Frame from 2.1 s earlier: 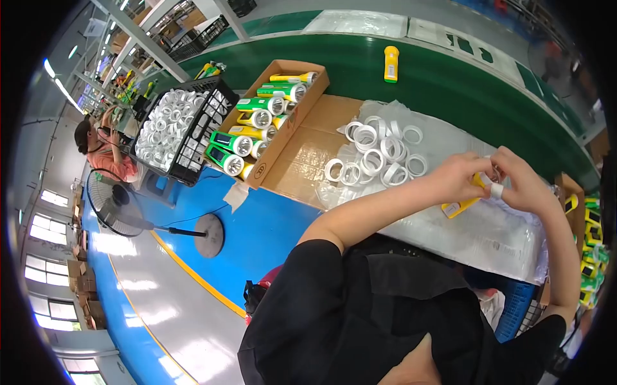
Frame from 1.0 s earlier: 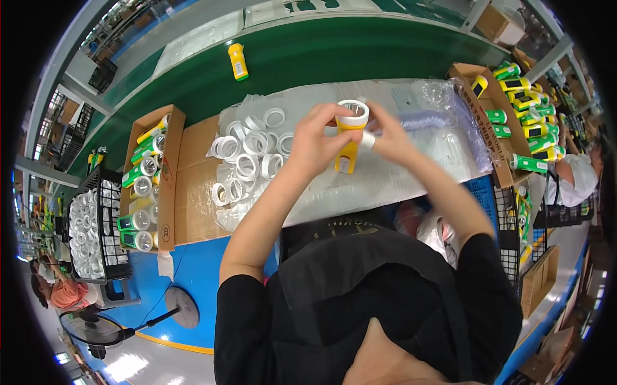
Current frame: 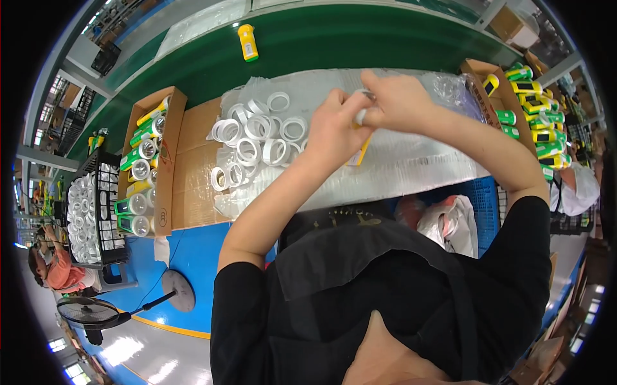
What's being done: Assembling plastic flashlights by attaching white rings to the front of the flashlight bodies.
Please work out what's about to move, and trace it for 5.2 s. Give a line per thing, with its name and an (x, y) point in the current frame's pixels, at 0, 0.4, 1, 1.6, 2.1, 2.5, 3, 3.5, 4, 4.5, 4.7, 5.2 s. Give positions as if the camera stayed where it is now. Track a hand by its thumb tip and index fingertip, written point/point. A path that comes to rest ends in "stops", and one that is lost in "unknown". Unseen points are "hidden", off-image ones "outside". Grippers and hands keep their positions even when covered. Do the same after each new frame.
yellow and green flashlight: (362, 135) (361, 136) (351, 128) (247, 101) (155, 119) (151, 112) stops
white plastic ring: (364, 98) (368, 99) (354, 97) (219, 90) (162, 112) (160, 104) stops
yellow and green flashlight: (248, 43) (248, 43) (248, 43) (248, 43) (270, 45) (280, 61) (368, 177) (378, 180) (391, 170) (371, 174) (361, 162) (341, 121)
silver reflector cup: hidden hidden hidden hidden hidden (261, 66) (312, 102) (374, 154) (389, 144) (365, 138) (354, 135) (337, 106)
clear plastic lens: hidden hidden hidden hidden hidden hidden hidden hidden (348, 107) (351, 123) (353, 133) (337, 105)
left hand: (373, 124)/(370, 106) (377, 124)/(371, 103) (359, 120)/(350, 100) (254, 91)/(234, 59) (165, 96)/(165, 95) (240, 54)/(267, 65) (373, 164)/(375, 144) (371, 136)/(366, 105) (352, 121)/(349, 96) (357, 149)/(370, 132) (347, 139)/(361, 124) (298, 97)/(292, 80)
right hand: (360, 113)/(373, 88) (362, 111)/(372, 86) (356, 111)/(365, 100) (276, 96)/(262, 96) (256, 44)/(267, 35) (271, 76)/(284, 47) (338, 163)/(332, 156) (370, 150)/(357, 143) (390, 140)/(373, 134) (355, 147)/(345, 135) (342, 136)/(335, 122) (323, 115)/(325, 95)

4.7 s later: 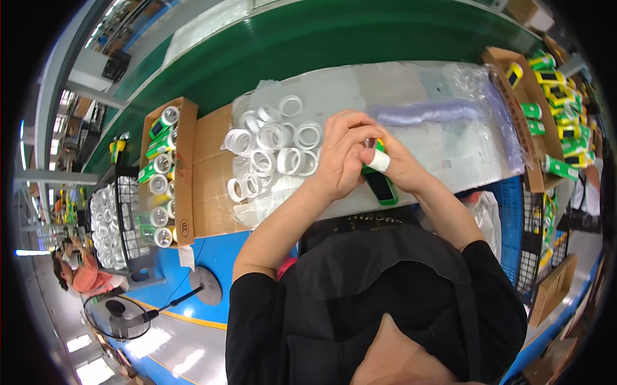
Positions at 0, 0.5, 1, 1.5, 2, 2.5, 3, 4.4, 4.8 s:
yellow and green flashlight: (378, 173) (356, 127) (364, 129) (375, 129) (375, 131) (377, 129) (376, 130) (290, 186) (305, 182)
silver reflector cup: (370, 143) (351, 110) (362, 105) (381, 99) (380, 98) (383, 96) hidden hidden hidden
clear plastic lens: (369, 141) (351, 109) (362, 104) (381, 98) (381, 97) (383, 95) hidden hidden hidden
white plastic ring: hidden (294, 85) (345, 105) (381, 99) (380, 98) (383, 96) (378, 95) (248, 147) (271, 142)
left hand: (362, 149)/(377, 131) (310, 99)/(302, 81) (353, 130)/(346, 110) (380, 129)/(380, 102) (388, 126)/(378, 105) (393, 119)/(384, 97) (389, 122)/(378, 100) (212, 152)/(244, 135) (242, 135)/(280, 126)
right hand: (357, 146)/(350, 128) (336, 121)/(337, 98) (354, 114)/(346, 89) (396, 111)/(386, 79) (379, 112)/(397, 89) (377, 110)/(394, 79) (371, 106)/(406, 86) (323, 151)/(290, 213) (342, 176)/(308, 221)

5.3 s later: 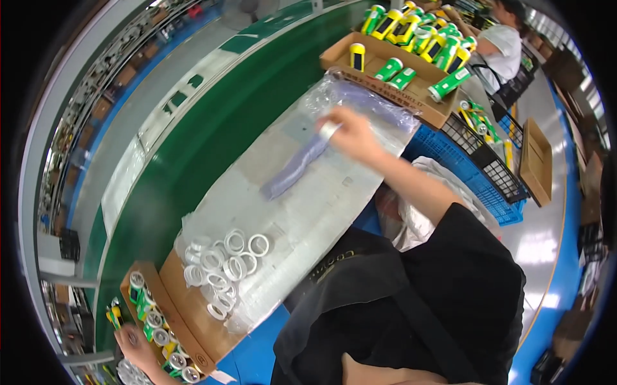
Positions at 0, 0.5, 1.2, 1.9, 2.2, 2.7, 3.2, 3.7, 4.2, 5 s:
yellow and green flashlight: (389, 69) (389, 69) (390, 50) (301, 165) (396, 55) (383, 63) stops
yellow and green flashlight: (402, 79) (402, 79) (402, 79) (402, 79) (402, 79) (405, 80) (320, 141) (267, 235) (270, 231) (269, 228)
white plastic ring: hidden (401, 88) (401, 88) (398, 85) (397, 84) (394, 83) (308, 117) (241, 215) (243, 206) (248, 206)
left hand: (132, 329)/(130, 327) (142, 339)/(144, 342) (146, 262)/(145, 263) (256, 164)/(257, 150) (270, 182)/(266, 172) (277, 180)/(273, 171) (299, 169)/(268, 135) (256, 228)/(229, 199) (257, 212)/(232, 197) (262, 213)/(237, 195)
right hand: (321, 129)/(321, 119) (431, 72)/(429, 65) (380, 56)/(386, 59) (306, 156)/(292, 176) (388, 51)/(388, 52) (408, 84)/(399, 70) (312, 171)/(305, 151) (273, 246)/(262, 226) (268, 202)/(266, 231) (268, 232)/(267, 227)

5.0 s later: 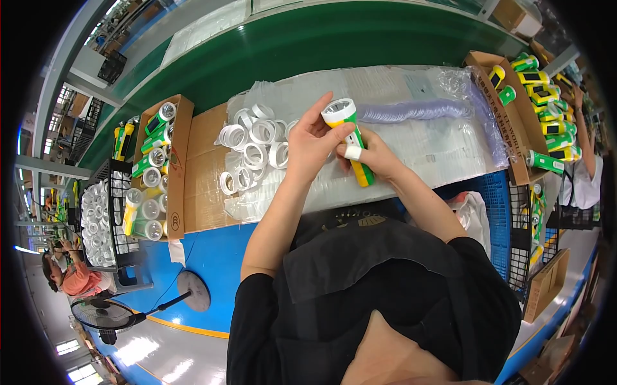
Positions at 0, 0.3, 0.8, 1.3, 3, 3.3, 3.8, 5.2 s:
yellow and green flashlight: (351, 142) (355, 151) (357, 132) (363, 137) (359, 126) (357, 124) (358, 123) (369, 132)
white plastic ring: (338, 111) (338, 123) (349, 122) (352, 124) (257, 113) hidden hidden hidden
white plastic ring: hidden hidden hidden hidden hidden (258, 110) (348, 105) (376, 102)
left hand: (349, 125)/(332, 95) (356, 134)/(363, 89) (368, 128)/(343, 79) (363, 151)/(352, 94) (261, 115)/(258, 102) (258, 117)/(254, 111) (351, 131)/(349, 112) (384, 131)/(377, 107)
right hand: (340, 146)/(335, 142) (343, 172)/(334, 163) (333, 144)/(337, 122) (335, 151)/(337, 125) (344, 139)/(358, 104) (340, 137)/(358, 100) (340, 137)/(354, 103) (373, 115)/(392, 98)

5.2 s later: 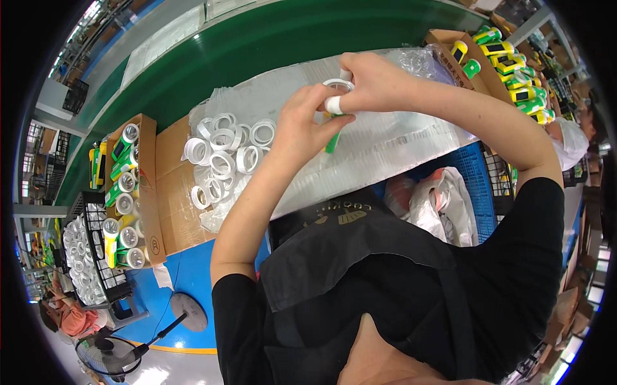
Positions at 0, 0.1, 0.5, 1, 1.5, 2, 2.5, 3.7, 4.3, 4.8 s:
yellow and green flashlight: (334, 121) (332, 121) (336, 123) (322, 119) (314, 153) hidden hidden hidden hidden hidden
white plastic ring: (337, 90) (336, 90) (341, 93) (322, 92) (287, 114) hidden hidden hidden hidden hidden
yellow and green flashlight: (519, 126) (519, 126) (519, 126) (519, 126) (519, 126) (519, 126) (516, 130) (325, 136) (327, 139) (334, 151)
white plastic ring: hidden hidden hidden hidden hidden hidden (500, 129) (322, 131) (325, 137) (323, 128)
left hand: (349, 119)/(339, 95) (348, 119)/(339, 95) (350, 119)/(341, 96) (336, 115)/(324, 93) (313, 111)/(289, 111) (121, 126)/(116, 111) (135, 115)/(133, 110) (347, 150)/(336, 113) (346, 155)/(340, 115) (344, 147)/(349, 107)
right hand: (336, 104)/(353, 84) (334, 101)/(355, 80) (342, 104)/(353, 81) (330, 104)/(346, 87) (321, 167)/(312, 148) (397, 96)/(402, 76) (514, 129)/(513, 114) (310, 153)/(303, 127) (310, 151)/(305, 130) (322, 176)/(310, 163)

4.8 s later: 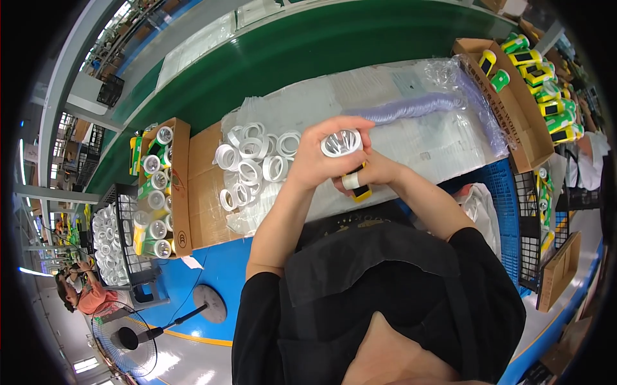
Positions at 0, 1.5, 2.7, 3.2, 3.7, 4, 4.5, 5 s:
yellow and green flashlight: (351, 167) (348, 133) (354, 129) (376, 134) (365, 128) (347, 137) (348, 138) (343, 136)
clear plastic lens: hidden hidden hidden (340, 119) (334, 100) (342, 126) stops
left hand: (362, 163)/(369, 123) (306, 114)/(298, 92) unknown
right hand: (342, 189)/(333, 175) (330, 144)/(339, 107) (342, 131)/(346, 105) (395, 130)/(392, 104) (367, 125)/(366, 100) (342, 139)/(338, 110) (341, 143)/(334, 111) (339, 137)/(333, 110)

